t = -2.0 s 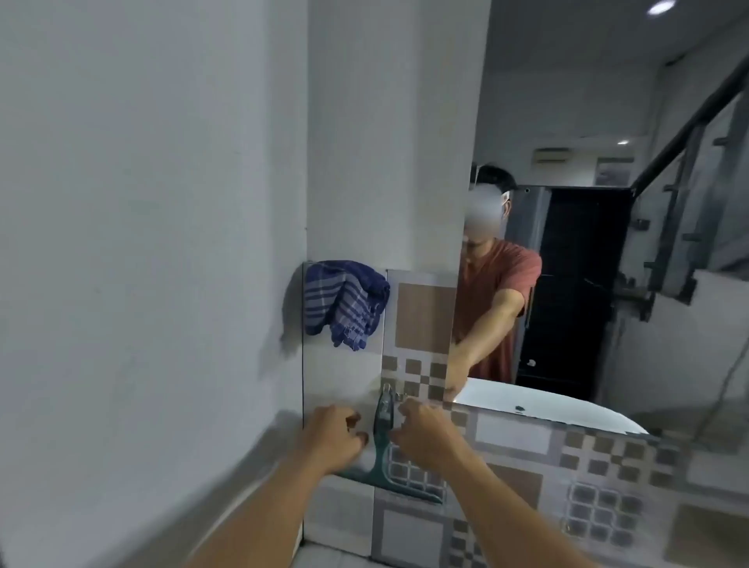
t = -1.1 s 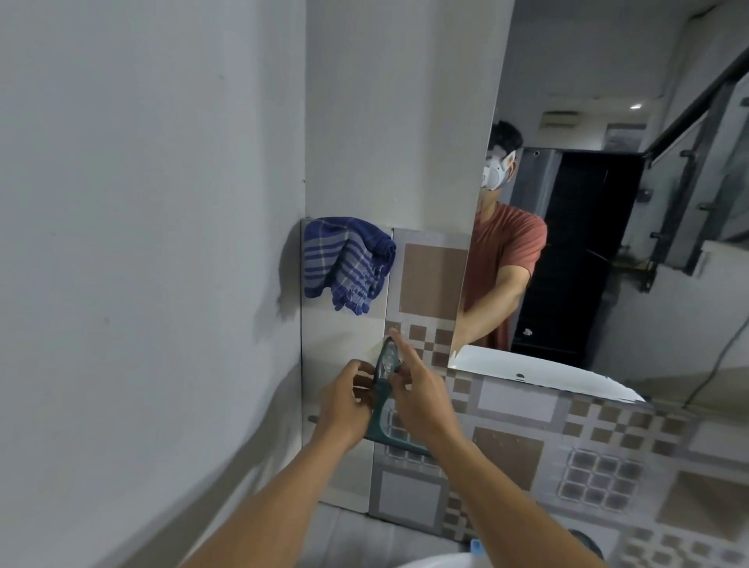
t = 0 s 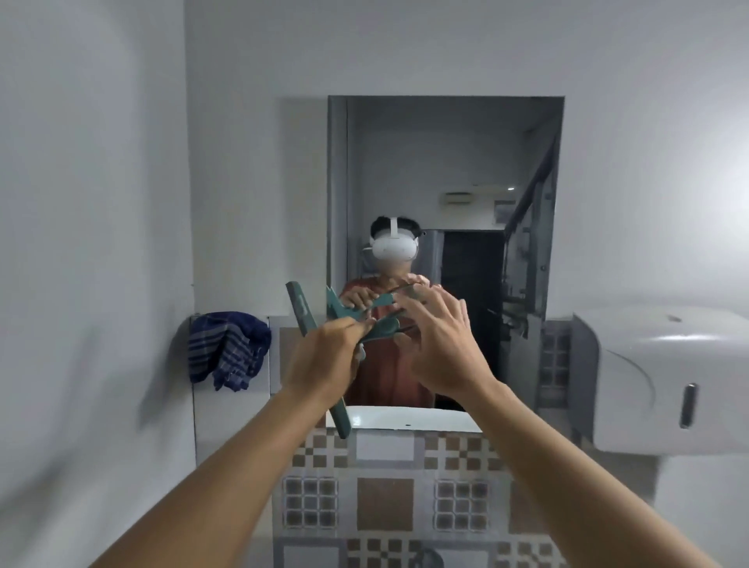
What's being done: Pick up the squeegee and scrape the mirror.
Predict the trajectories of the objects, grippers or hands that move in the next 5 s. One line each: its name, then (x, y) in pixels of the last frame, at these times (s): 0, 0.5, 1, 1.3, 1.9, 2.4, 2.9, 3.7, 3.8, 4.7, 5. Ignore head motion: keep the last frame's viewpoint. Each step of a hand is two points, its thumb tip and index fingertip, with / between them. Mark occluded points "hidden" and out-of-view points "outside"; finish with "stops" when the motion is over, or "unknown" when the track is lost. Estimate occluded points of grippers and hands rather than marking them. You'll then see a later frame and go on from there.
teal squeegee: (360, 336) (360, 229) (355, 178) (376, 165) (470, 151) (516, 149) (514, 185) (461, 235) (441, 231) (397, 248) (444, 244)
left hand: (357, 338)/(369, 325) (373, 303)/(373, 288) (379, 328)/(390, 282) (379, 324)/(391, 280) (380, 336)/(389, 285) (379, 336)/(388, 285) (375, 338)/(385, 286) (364, 368)/(371, 314) (363, 367)/(369, 314) (350, 371)/(357, 319) (360, 369)/(367, 317)
right hand: (396, 334)/(397, 293) (402, 238)/(394, 213) (399, 179)/(379, 159) (420, 173)/(402, 149) (514, 175)/(506, 148) (549, 185)/(543, 159) (513, 241)/(523, 211) (415, 258)/(457, 240) (401, 263)/(439, 243) (434, 293)/(415, 257) (494, 273)/(467, 240)

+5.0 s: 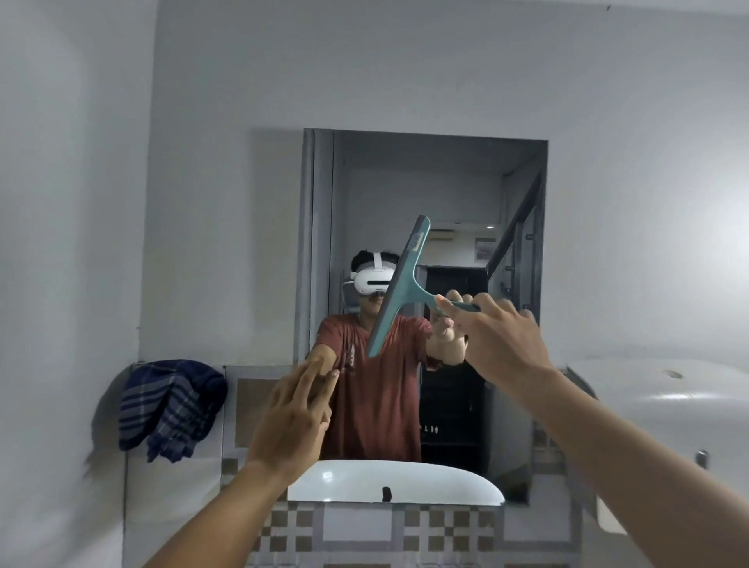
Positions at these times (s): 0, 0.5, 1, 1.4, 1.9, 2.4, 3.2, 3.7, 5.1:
teal squeegee: (415, 293) (469, 297) (479, 342) (426, 358) (342, 388) (372, 413) (447, 403) (477, 434) (384, 484)
left hand: (321, 435)/(330, 373) (336, 301)/(338, 261) (331, 303)/(337, 252) (335, 300)/(345, 251) (327, 289)/(343, 250) (324, 288)/(335, 258) (340, 374)/(347, 316) (339, 371)/(348, 315) (331, 366)/(344, 315)
right hand: (470, 326)/(441, 289) (515, 355)/(493, 303) (466, 397)/(489, 352) (384, 400)/(427, 370) (307, 447)/(344, 402) (433, 493)/(398, 433) (519, 479)/(476, 419) (490, 507)/(499, 449) (328, 527)/(383, 491)

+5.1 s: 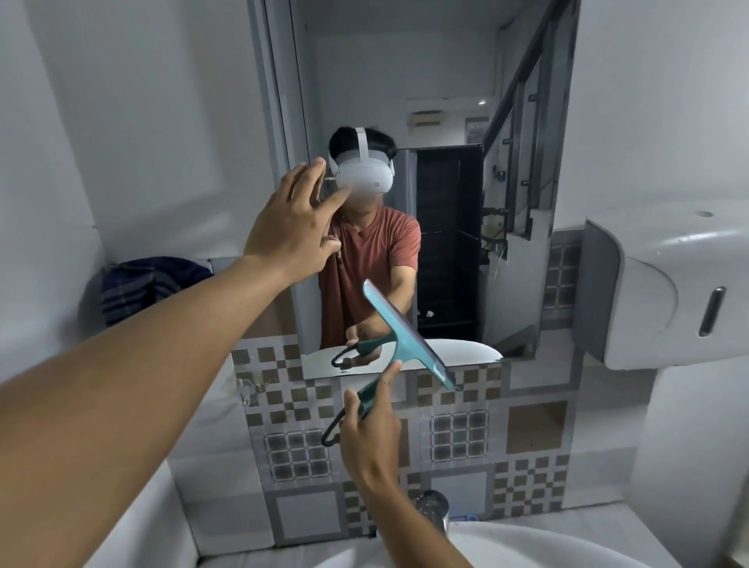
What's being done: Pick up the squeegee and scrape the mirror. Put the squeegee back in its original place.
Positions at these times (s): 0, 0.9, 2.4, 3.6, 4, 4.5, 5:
teal squeegee: (403, 351) (354, 387) (399, 432) (289, 477) (230, 516) (213, 496) (220, 456)
left hand: (334, 241)/(342, 181) (330, 234)/(338, 179) (367, 338)/(374, 303) (312, 415)/(322, 398) (246, 420)/(247, 373) (225, 433)/(223, 371) (231, 417)/(227, 365)
right hand: (351, 392)/(402, 357) (356, 455)/(370, 395) (423, 461)/(425, 427) (347, 362)/(348, 337) (259, 381)/(264, 340) (244, 414)/(233, 371) (255, 400)/(239, 358)

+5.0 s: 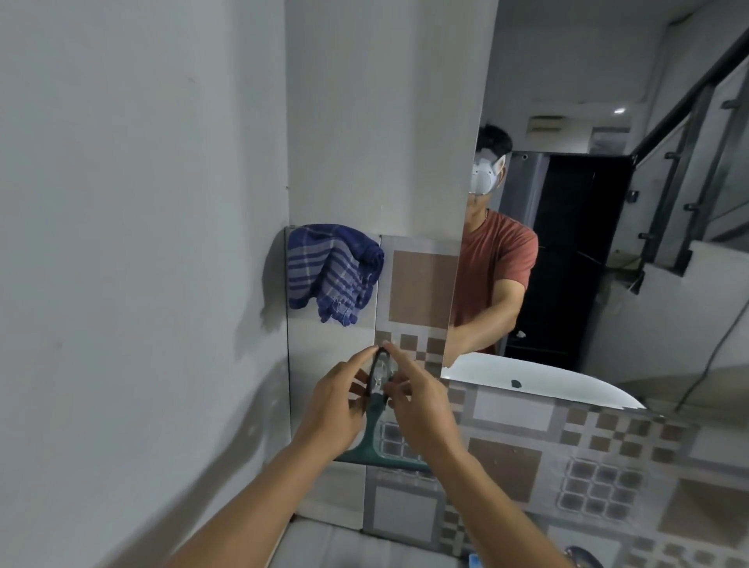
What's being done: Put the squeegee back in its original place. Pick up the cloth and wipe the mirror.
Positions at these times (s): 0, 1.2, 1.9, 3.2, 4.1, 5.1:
blue plaid cloth: (334, 271) (349, 271) (346, 277) (620, 52) (572, 18) outside
left hand: (371, 397)/(378, 344) (322, 251)/(329, 228) (326, 251)/(336, 213) outside (544, 192)/(533, 131) (563, 216)/(559, 143)
right hand: (395, 386)/(388, 340) (369, 251)/(364, 233) (369, 245)/(362, 245) outside outside outside

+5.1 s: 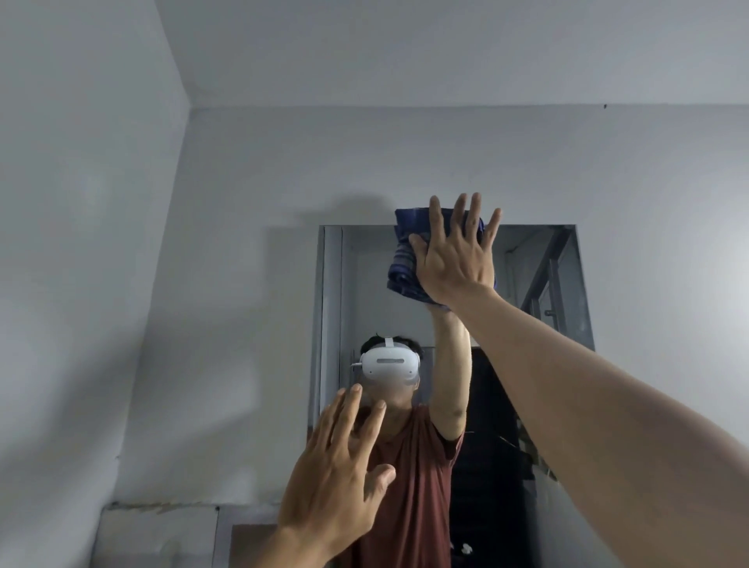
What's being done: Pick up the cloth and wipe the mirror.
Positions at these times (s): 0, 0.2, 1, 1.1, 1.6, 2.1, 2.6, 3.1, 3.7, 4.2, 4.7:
blue plaid cloth: (431, 255) (469, 258) (471, 283) (434, 278) (365, 325) (450, 351) (541, 340) (524, 403) (362, 413) (472, 432) (556, 462)
left hand: (393, 472)/(377, 403) (394, 471)/(378, 402) (397, 472)/(377, 406) (396, 469)/(376, 406) (380, 526)/(367, 456) (380, 526)/(367, 452) (379, 523)/(368, 454) outside/(363, 498) outside/(361, 524) outside/(357, 530) outside/(363, 526)
right hand: (418, 232)/(441, 198) (459, 234)/(483, 227) (435, 270)/(467, 232) (398, 270)/(420, 231) (335, 339)/(323, 305) (419, 357)/(411, 318) (511, 331)/(528, 290) (495, 390)/(516, 351) (332, 427)/(321, 386) (441, 437)/(434, 390) (534, 452)/(545, 410)

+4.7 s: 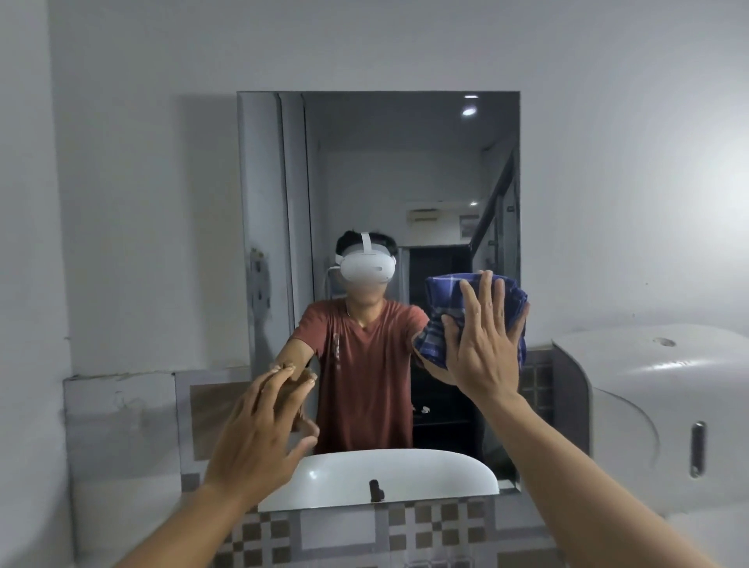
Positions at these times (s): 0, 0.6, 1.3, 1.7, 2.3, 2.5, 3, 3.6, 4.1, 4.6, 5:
blue plaid cloth: (470, 322) (401, 351) (354, 402) (461, 367) (453, 438) (410, 448) (317, 452) (442, 443) (457, 487) (360, 491) (305, 494)
left hand: (316, 436)/(304, 381) (314, 273)/(319, 221) (312, 310)/(310, 268) (317, 341)/(319, 293) (304, 343)/(305, 295) stops
right hand: (452, 315)/(467, 281) (369, 347)/(391, 307) (327, 414)/(330, 368) (437, 361)/(459, 323) (432, 437)/(455, 398) (383, 449)/(403, 406) (287, 467)/(286, 422) (417, 447)/(430, 401) (436, 500)/(434, 453) (347, 514)/(316, 477) (286, 528)/(255, 492)

